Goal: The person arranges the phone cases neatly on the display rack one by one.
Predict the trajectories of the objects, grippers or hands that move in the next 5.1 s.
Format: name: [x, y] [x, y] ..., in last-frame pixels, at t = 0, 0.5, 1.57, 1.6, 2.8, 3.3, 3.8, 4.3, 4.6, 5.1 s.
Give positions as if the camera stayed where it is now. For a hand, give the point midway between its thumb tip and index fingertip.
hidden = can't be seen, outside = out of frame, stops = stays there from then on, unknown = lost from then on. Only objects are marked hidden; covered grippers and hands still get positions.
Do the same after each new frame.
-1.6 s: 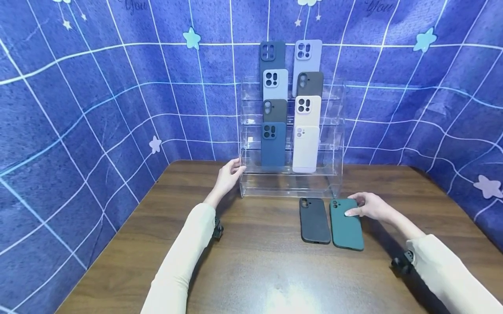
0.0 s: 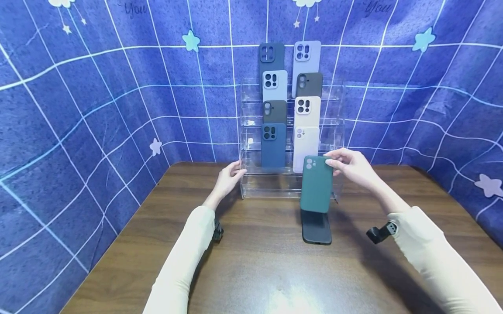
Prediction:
dark green phone case: [317, 184] [298, 172] [275, 174] stops
black phone case: [316, 223] [316, 223] [316, 223] [316, 223] [316, 223] [316, 223] [314, 228] [314, 228] [313, 229] [317, 236]
right hand: [320, 159] [305, 150] [278, 154] [278, 154] [303, 187] [309, 202] [311, 210] [314, 212] [313, 215] [314, 217]

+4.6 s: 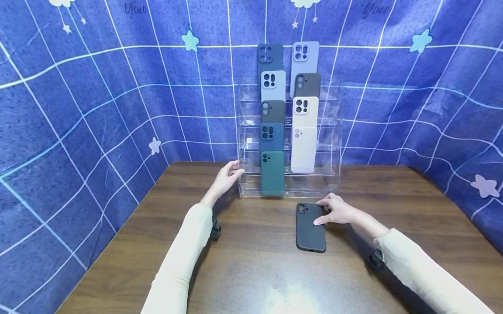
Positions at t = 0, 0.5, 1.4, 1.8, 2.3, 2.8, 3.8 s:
black phone case: [310, 228] [314, 235] [320, 215] [320, 199] [316, 174] [310, 168] [305, 171]
right hand: [310, 215] [311, 217] [319, 188] [322, 174] [323, 154] [316, 151] [323, 156]

